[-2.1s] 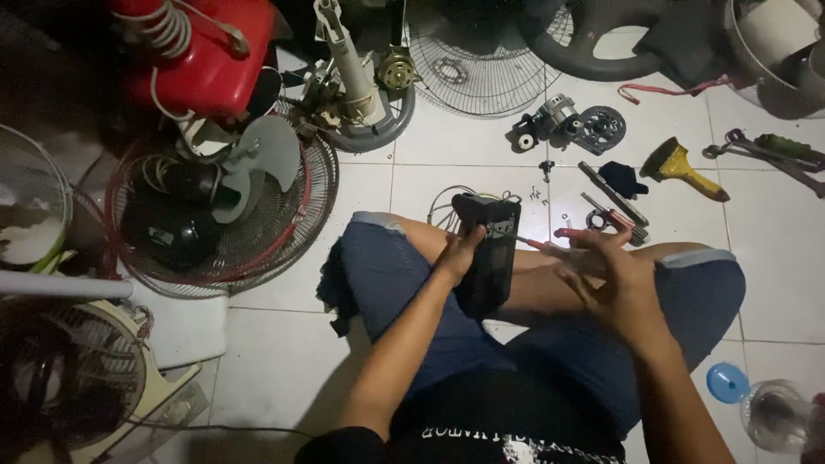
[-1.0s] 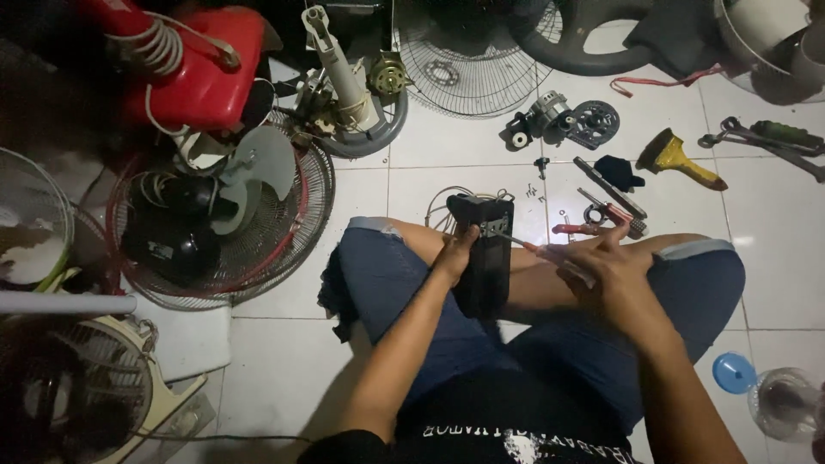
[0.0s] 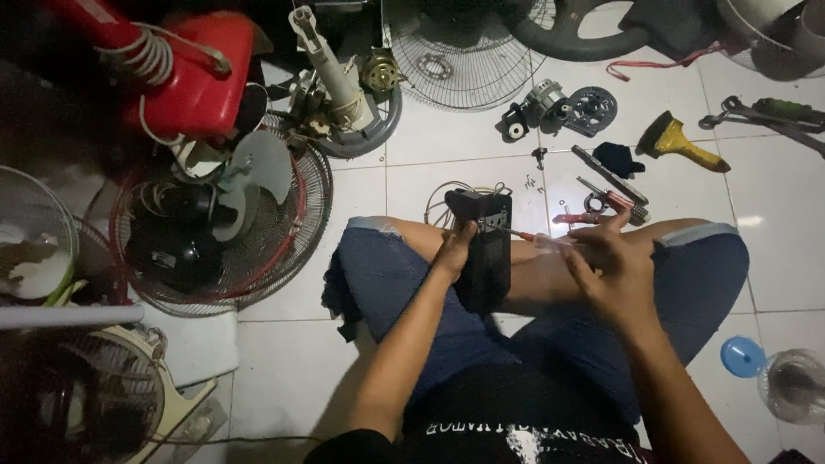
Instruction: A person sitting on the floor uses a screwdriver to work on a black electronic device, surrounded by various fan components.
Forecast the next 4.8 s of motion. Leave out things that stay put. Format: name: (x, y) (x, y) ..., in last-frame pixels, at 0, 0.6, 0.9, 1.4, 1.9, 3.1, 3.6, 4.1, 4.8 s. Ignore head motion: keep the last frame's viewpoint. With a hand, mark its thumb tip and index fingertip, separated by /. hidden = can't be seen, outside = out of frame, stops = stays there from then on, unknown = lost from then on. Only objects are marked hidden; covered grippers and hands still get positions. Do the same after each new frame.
left hand: (484, 212)/(474, 212) (474, 215)/(465, 205) (472, 216)/(471, 215) (480, 211)/(469, 209) (483, 213)/(471, 203) (486, 203)/(478, 210) (488, 213)/(474, 220) (487, 215)/(478, 231) (482, 210)/(476, 214)
right hand: (563, 251)/(567, 235) (575, 251)/(591, 216) (578, 240)/(579, 214) (564, 252)/(566, 229) (563, 264)/(573, 247) (562, 270)/(575, 254) (562, 267)/(573, 251) (563, 268)/(573, 253) (570, 255)/(577, 248)

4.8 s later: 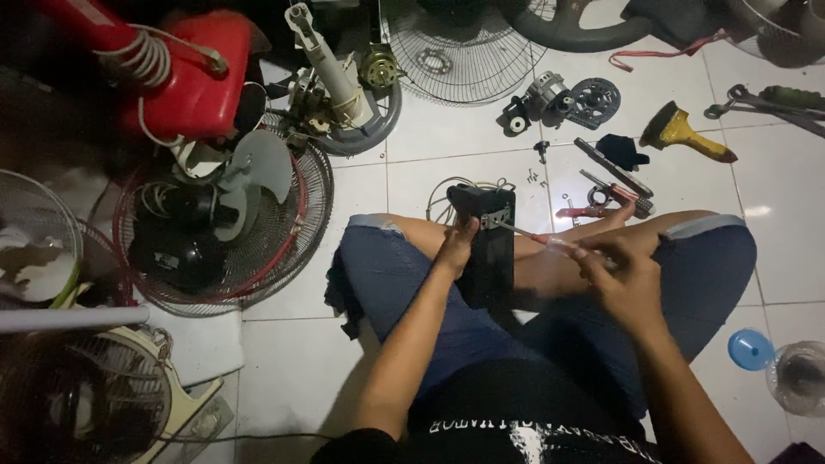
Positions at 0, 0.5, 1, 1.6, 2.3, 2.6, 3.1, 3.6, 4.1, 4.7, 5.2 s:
orange and clear handled screwdriver: (552, 242) (553, 241) (551, 242) (543, 247) (543, 248) (553, 250) (544, 248) (550, 244) (555, 243) (571, 192) (561, 186)
left hand: (483, 206)/(478, 209) (481, 209)/(474, 208) (482, 205)/(478, 204) (482, 207)/(470, 201) (485, 204)/(469, 195) (480, 203)/(480, 208) (482, 207)/(474, 201) stops
right hand: (573, 250)/(580, 243) (577, 250)/(585, 243) (566, 259)/(580, 241) (567, 256)/(563, 244) (562, 274)/(573, 256) (567, 274)/(579, 258) (562, 270)/(574, 254) (566, 265)/(578, 255) (570, 265)/(585, 253) (582, 200)/(590, 195) (560, 190)/(566, 184)

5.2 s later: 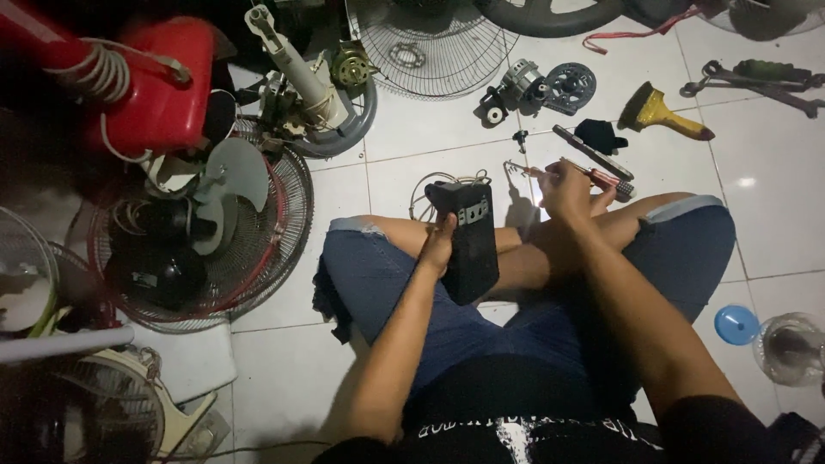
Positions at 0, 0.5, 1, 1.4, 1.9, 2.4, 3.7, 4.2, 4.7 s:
black electronic device: (469, 244) (470, 243) (469, 243) (468, 242) (468, 242) (466, 245) (463, 242) (454, 237) (455, 238)
orange and clear handled screwdriver: (541, 175) (541, 178) (552, 162) (532, 232) (525, 232) (522, 253) (537, 227) (527, 188) (518, 191)
small perforated metal bracket: (472, 213) (472, 213) (472, 213) (472, 213) (472, 213) (472, 213) (511, 183) (503, 157) (499, 171)
left hand: (457, 203)/(452, 197) (453, 209)/(451, 205) (460, 206)/(449, 195) (456, 194)/(445, 195) (456, 198)/(448, 194) (444, 202)/(426, 219) (436, 196)/(417, 213) (413, 206)/(404, 214) (411, 210)/(432, 207)
right hand: (541, 179)/(547, 173) (542, 180)/(549, 174) (568, 176)/(577, 168) (554, 247)/(559, 233) (541, 249)/(551, 237) (538, 272)/(543, 263) (547, 249)/(541, 244) (532, 194)/(534, 196) (517, 188)/(524, 202)

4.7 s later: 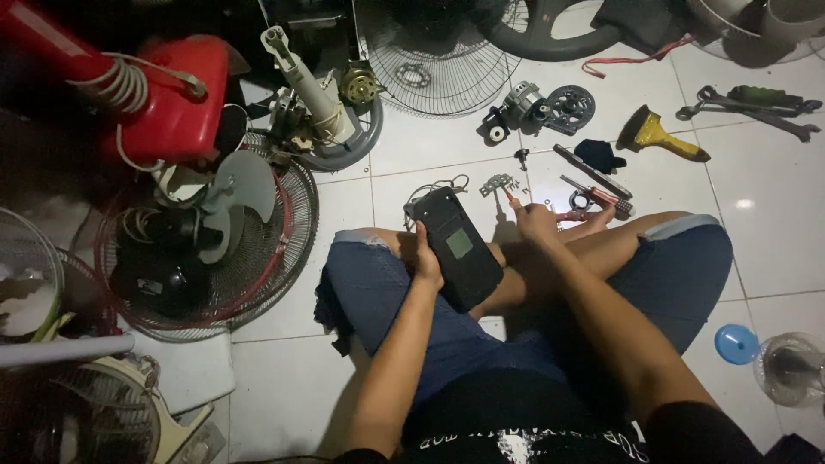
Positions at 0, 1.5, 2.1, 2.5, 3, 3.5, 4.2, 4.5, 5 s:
orange and clear handled screwdriver: (517, 205) (510, 241) (510, 242) (509, 235) (509, 233) (513, 231) stops
left hand: (413, 220)/(433, 219) (454, 214)/(439, 225) (456, 222)/(451, 219) (454, 223)/(455, 221) (461, 220)/(454, 223) (457, 219)/(450, 219) (460, 217)/(447, 217) (455, 217)/(446, 213) (462, 219)/(451, 211)
right hand: (517, 202)/(524, 215) (529, 257)/(534, 242) (530, 249)/(534, 242) (523, 240)/(533, 220) (533, 242)/(535, 228) (549, 237)/(550, 217) (548, 250)/(538, 221) (536, 245)/(527, 218) (536, 244)/(537, 223)

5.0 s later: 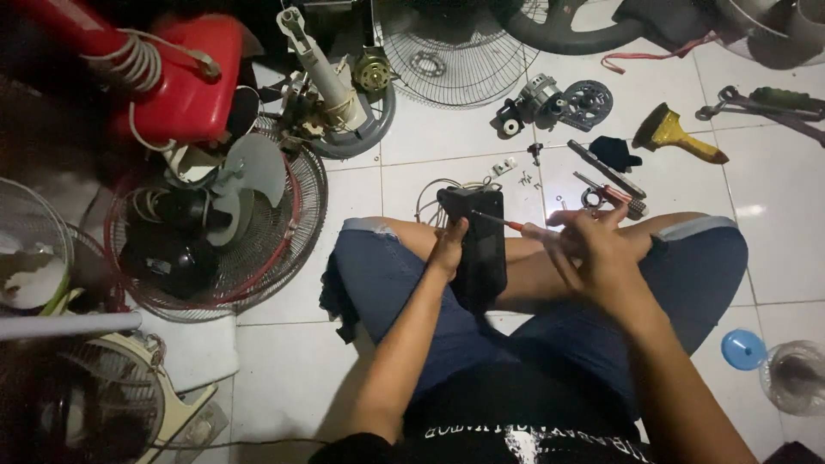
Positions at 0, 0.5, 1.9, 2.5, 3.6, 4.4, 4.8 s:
right hand: (548, 239)/(550, 217) (546, 259)/(544, 212) (561, 237)/(559, 210) (550, 249)/(559, 210) (550, 252)/(554, 239) (550, 254)/(556, 241) (551, 256)/(560, 245)

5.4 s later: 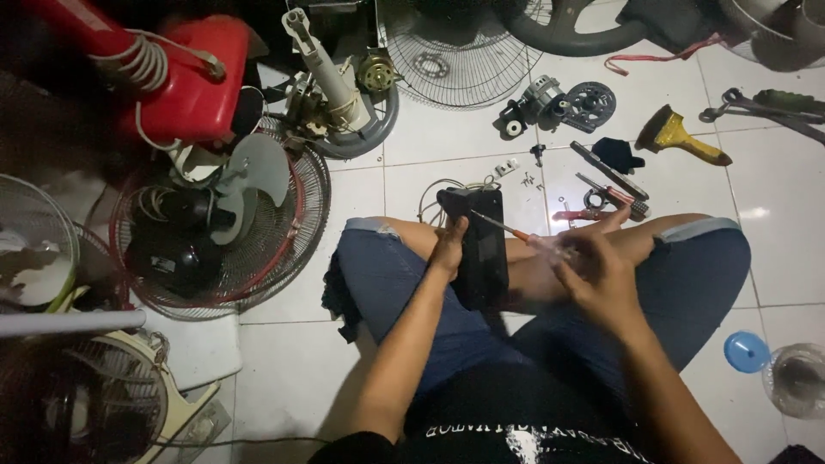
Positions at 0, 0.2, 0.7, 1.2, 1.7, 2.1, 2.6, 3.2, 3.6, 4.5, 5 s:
orange and clear handled screwdriver: (527, 238) (522, 243) (522, 250) (531, 248) (569, 208) (563, 189) stops
right hand: (549, 262)/(561, 237) (563, 253)/(548, 251) (547, 280)/(546, 256) (555, 277)/(555, 257) (581, 227)/(587, 213) (562, 195)/(565, 187) (558, 199)/(564, 192) (564, 202)/(569, 198) (561, 195)/(564, 199) (561, 193)/(571, 198) (567, 194)/(576, 198)

